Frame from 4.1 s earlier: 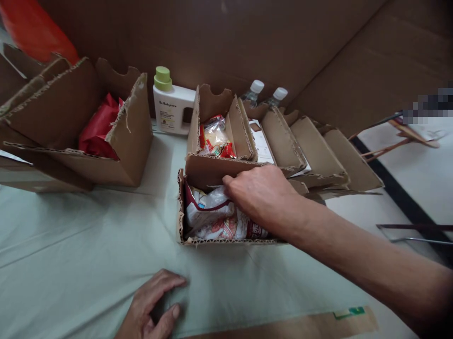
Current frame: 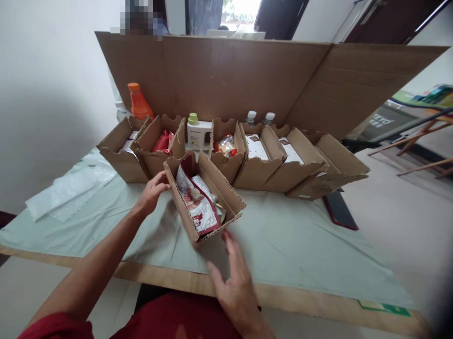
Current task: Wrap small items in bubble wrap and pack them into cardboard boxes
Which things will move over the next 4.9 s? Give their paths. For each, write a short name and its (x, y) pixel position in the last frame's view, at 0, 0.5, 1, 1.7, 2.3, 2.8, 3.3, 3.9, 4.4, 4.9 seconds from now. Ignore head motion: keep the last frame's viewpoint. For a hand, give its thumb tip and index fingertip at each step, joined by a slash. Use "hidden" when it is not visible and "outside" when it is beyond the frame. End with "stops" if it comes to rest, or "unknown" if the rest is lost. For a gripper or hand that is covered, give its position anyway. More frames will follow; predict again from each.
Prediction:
cardboard box with white and maroon pouch: (203, 200) (209, 192) (195, 137) stops
cardboard box with red snack bags: (161, 148) (161, 148) (161, 148) (161, 148) (162, 145) (188, 213) (209, 199) (219, 183) stops
wide bubble wrap sheet: (64, 190) (64, 190) (64, 190) (64, 190) (64, 190) (64, 190) (64, 190) (64, 190) (71, 182) (82, 187)
left hand: (170, 187)/(173, 175) (201, 236)/(185, 199) (179, 189)/(176, 185) (193, 197)/(195, 189) (173, 250)/(180, 241) (141, 244)/(137, 229) (177, 228)/(166, 207) (127, 211)/(129, 203) (76, 185)/(75, 188) (80, 188)/(84, 188)
right hand: (216, 258)/(227, 232) (222, 225)/(221, 222) (214, 204)/(211, 193) (215, 206)/(209, 205) (162, 156)/(157, 157) (238, 217)/(231, 206) (230, 226)/(232, 217) (237, 228)/(241, 219) (236, 227)/(236, 223) (238, 227)/(234, 223)

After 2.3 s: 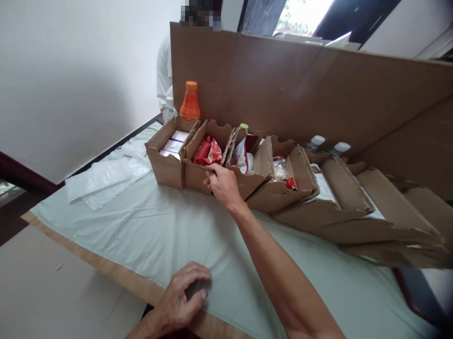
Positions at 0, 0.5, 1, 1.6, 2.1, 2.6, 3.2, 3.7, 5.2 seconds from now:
cardboard box with red snack bags: (207, 156) (234, 256) (261, 244) (277, 228) stops
wide bubble wrap sheet: (99, 177) (99, 177) (99, 177) (99, 177) (106, 173) (119, 186) (240, 300) (243, 326) (254, 328)
left hand: (203, 291)/(213, 282) (167, 271)/(164, 247) (212, 265)/(199, 230) (155, 220)/(157, 210) (110, 177)/(108, 179) (117, 188)/(120, 186) outside (195, 293)/(200, 271) outside/(221, 328)
right hand: (206, 170)/(200, 170) (310, 291)/(300, 271) (283, 287)/(280, 269) (278, 280)/(279, 265) (275, 277)/(273, 268) (279, 279)/(272, 270) (289, 294)/(278, 277) (273, 324)/(274, 293) outside

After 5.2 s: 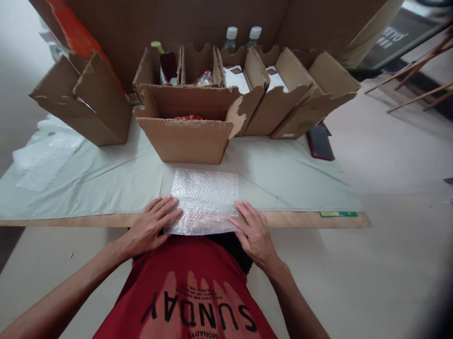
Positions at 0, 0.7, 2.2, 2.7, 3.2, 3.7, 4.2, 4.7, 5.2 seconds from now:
wide bubble wrap sheet: (204, 202) (206, 185) (171, 198) (178, 201) (177, 194) (181, 185) (184, 179) (182, 171) (179, 166)
left hand: (168, 227)/(183, 212) (179, 192)/(175, 201) (174, 222)/(172, 228) (179, 227)/(176, 232) (167, 236)/(167, 209) (176, 208)/(179, 213) (178, 202)/(179, 192) (179, 191)/(183, 183) (170, 191)/(170, 189)
right hand: (236, 224)/(226, 216) (232, 187)/(233, 193) (189, 192)/(184, 178) (205, 222)/(191, 208) (191, 223)/(182, 218) (199, 211)/(196, 209) (193, 211)/(188, 205) (199, 193)/(196, 185) (193, 185)/(189, 178)

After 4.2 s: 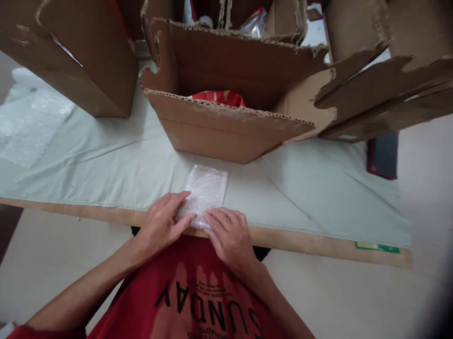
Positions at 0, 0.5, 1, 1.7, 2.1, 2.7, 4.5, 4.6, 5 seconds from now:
wide bubble wrap sheet: (205, 196) (203, 189) (203, 181) (212, 215) (284, 92) hidden hidden hidden outside
left hand: (190, 213)/(191, 199) (192, 198)/(197, 186) (182, 200)/(180, 193) (206, 223)/(208, 202) (193, 205)/(200, 197) (193, 205)/(200, 197) unknown
right hand: (207, 225)/(201, 215) (218, 207)/(215, 194) (211, 193)/(205, 182) (229, 224)/(216, 213) (295, 50)/(317, 55) (246, 117)/(248, 112) unknown

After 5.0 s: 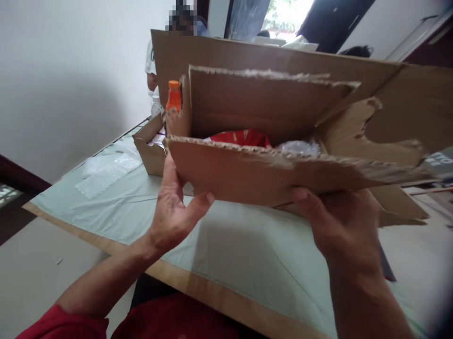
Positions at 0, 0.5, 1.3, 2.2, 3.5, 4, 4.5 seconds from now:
cardboard box with red snack bags: (273, 149) (169, 196) (185, 158) (197, 138) stops
cardboard box with white and purple packs: (150, 144) (150, 144) (150, 144) (159, 141) (224, 192) (228, 195) (228, 195)
left hand: (208, 197)/(183, 149) (167, 250)/(137, 225) (187, 208)/(177, 182) (159, 154)/(159, 157) (176, 181)/(190, 184) (180, 176)/(181, 180) (162, 174)/(165, 175)
right hand: (282, 191)/(292, 175) (196, 192)/(200, 171) (202, 196)/(200, 189) (203, 195)/(199, 193) (258, 212)/(245, 205) unknown

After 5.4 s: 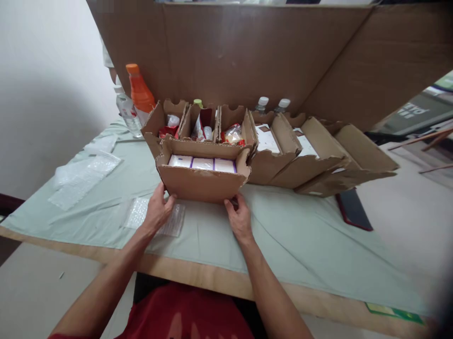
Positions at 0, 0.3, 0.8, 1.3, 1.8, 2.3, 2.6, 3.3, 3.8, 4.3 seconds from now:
narrow bubble wrap strip: (152, 217) (154, 215) (153, 220) (159, 232) (213, 242) (218, 233) (221, 233) (214, 233) stops
left hand: (172, 195)/(171, 183) (135, 205)/(130, 196) (133, 210)/(127, 204) (140, 238)/(139, 230) (176, 230)/(175, 225) (207, 234)/(206, 211) (198, 235)/(197, 215) (201, 249)/(206, 235) stops
right hand: (227, 199)/(228, 191) (219, 216)/(215, 210) (253, 184)/(250, 178) (179, 238)/(175, 206) (239, 228)/(236, 222) (206, 231)/(204, 211) (246, 242)/(250, 222) (251, 252)/(242, 244) (251, 251)/(246, 254) (247, 248)/(241, 250)

